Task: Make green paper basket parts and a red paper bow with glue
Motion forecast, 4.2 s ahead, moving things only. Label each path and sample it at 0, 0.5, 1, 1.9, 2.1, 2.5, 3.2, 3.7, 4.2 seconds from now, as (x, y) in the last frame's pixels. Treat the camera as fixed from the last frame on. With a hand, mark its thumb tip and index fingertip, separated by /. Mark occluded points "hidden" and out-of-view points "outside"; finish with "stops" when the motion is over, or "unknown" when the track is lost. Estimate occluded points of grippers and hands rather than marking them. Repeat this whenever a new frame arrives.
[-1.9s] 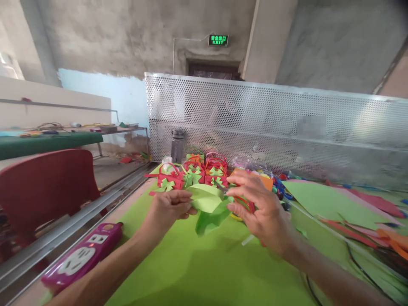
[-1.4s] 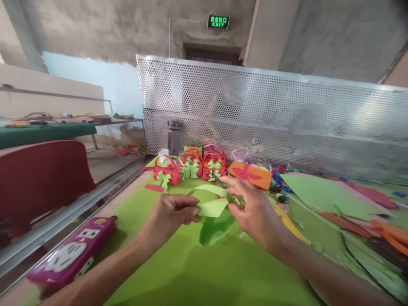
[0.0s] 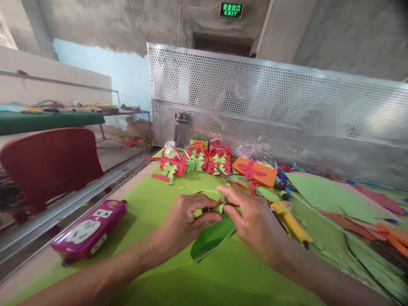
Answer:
green paper basket: (214, 231) (213, 235) (212, 238) (220, 213) (219, 214) (218, 218) (214, 224) (215, 220) (213, 217)
left hand: (224, 216)/(221, 218) (218, 213)/(216, 221) (219, 215)/(217, 220) (204, 207)/(212, 203) (202, 206)/(209, 208) (201, 205)/(205, 215) (207, 209)/(203, 220) (208, 206)/(203, 218) (200, 201)/(199, 214)
right hand: (227, 206)/(214, 190) (224, 207)/(213, 193) (230, 207)/(220, 211) (235, 195)/(230, 204) (236, 196)/(229, 206) (237, 194)/(232, 205) (224, 204)/(227, 218) (228, 202)/(231, 215) (235, 201)/(230, 209)

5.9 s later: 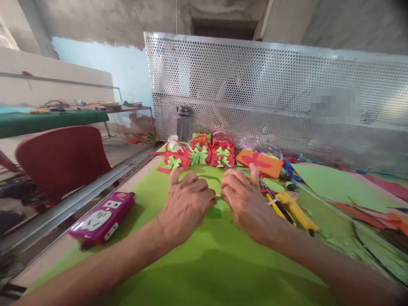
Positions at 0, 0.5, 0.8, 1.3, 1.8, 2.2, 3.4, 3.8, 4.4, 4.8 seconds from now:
green paper basket: (218, 208) (216, 211) (214, 211) (214, 212) (215, 211) (214, 211) (212, 184) (218, 183) (217, 180) (219, 185)
left hand: (214, 195)/(209, 203) (210, 197)/(208, 206) (206, 199)/(207, 209) (206, 200)/(208, 209) (206, 200)/(207, 211) (207, 199)/(206, 211) (199, 169)/(204, 175) (209, 207)/(215, 176) (210, 194)/(214, 183) (214, 200)/(223, 183)
right hand: (231, 192)/(225, 202) (225, 196)/(221, 204) (223, 200)/(222, 209) (226, 207)/(216, 207) (229, 208)/(219, 211) (231, 208)/(218, 210) (237, 178)/(237, 187) (240, 175)/(240, 186) (233, 179)/(231, 176) (228, 183)/(229, 183)

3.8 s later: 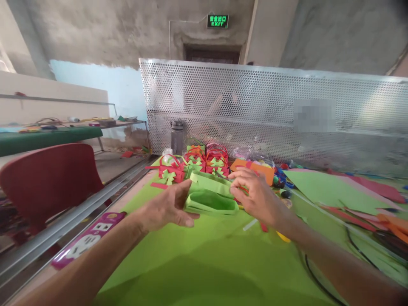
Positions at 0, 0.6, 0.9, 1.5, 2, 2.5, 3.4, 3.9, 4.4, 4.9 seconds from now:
green paper basket: (212, 196) (210, 194) (212, 198) (210, 197) (209, 198) (209, 194) (207, 204) (213, 214) (222, 216) (232, 219)
left hand: (202, 222)/(209, 189) (204, 209)/(207, 197) (208, 214)/(216, 197) (210, 209)/(209, 205) (209, 206)/(208, 198) (211, 208)/(209, 191) (202, 195)/(201, 197) (201, 192)/(199, 196) (197, 191)/(198, 177) (201, 203)/(203, 182)
right hand: (233, 187)/(234, 198) (226, 192)/(224, 189) (222, 196)/(223, 196) (223, 201)/(218, 192) (228, 199)/(217, 193) (226, 196)/(219, 190) (223, 199)/(214, 193) (222, 196)/(218, 198) (221, 193)/(223, 198) (220, 197)/(220, 212)

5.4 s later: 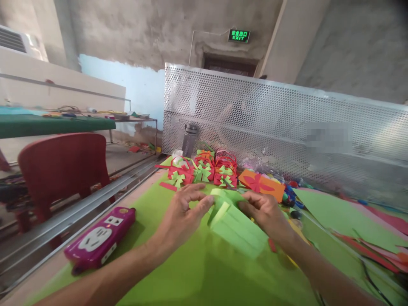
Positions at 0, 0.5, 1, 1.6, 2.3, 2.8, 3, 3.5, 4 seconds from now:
green paper basket: (236, 224) (233, 232) (235, 232) (226, 201) (231, 198) (233, 205) (236, 209) (233, 227) (233, 233)
yellow hot glue gun: (297, 229) (297, 229) (297, 229) (297, 229) (297, 229) (321, 205) (312, 208) (266, 224) (264, 227)
left hand: (213, 196)/(212, 211) (217, 208)/(218, 195) (218, 213)/(225, 212) (207, 191)/(204, 198) (208, 195)/(208, 200) (212, 198)/(210, 204) (212, 200)/(210, 208) (214, 204)/(211, 211) (219, 209)/(213, 214)
right hand: (237, 204)/(235, 208) (238, 208)/(235, 212) (240, 211)/(237, 218) (269, 180)/(263, 177) (304, 237)/(298, 217) (318, 216)/(314, 217) (311, 221)/(304, 235) (272, 242)/(259, 249) (271, 245)/(280, 280)

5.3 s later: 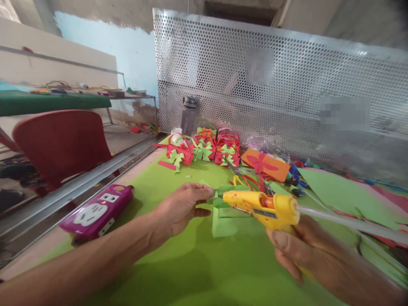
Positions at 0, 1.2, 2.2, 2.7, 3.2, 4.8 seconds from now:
green paper basket: (231, 218) (239, 208) (238, 207) (237, 206) (235, 208) (238, 216)
yellow hot glue gun: (268, 211) (300, 187) (301, 205) (315, 223) stops
left hand: (220, 190)/(212, 195) (214, 187)/(208, 190) (218, 193)/(216, 200) (214, 189)/(211, 196) (212, 190)/(209, 196) (221, 193)/(224, 181)
right hand: (270, 230)/(289, 263) (294, 200)/(296, 226) (289, 199)/(289, 194) (261, 182)/(252, 175) (260, 185)/(250, 178) (246, 205)/(247, 210)

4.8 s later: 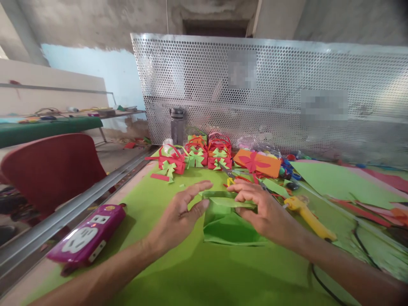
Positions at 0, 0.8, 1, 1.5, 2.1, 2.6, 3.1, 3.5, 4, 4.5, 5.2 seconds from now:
green paper basket: (229, 220) (228, 208) (232, 211) (229, 205) (224, 200) (221, 201) (224, 200) (222, 198) (224, 197) (220, 194) (218, 194)
right hand: (238, 207)/(239, 212) (239, 198)/(240, 203) (240, 198)/(240, 200) (240, 195)/(231, 191) (239, 187)/(239, 168) (234, 201)/(230, 194) (233, 195)/(235, 199) (231, 193)/(235, 201) (232, 192)/(233, 200) (228, 203)/(224, 195) (232, 198)/(229, 200)

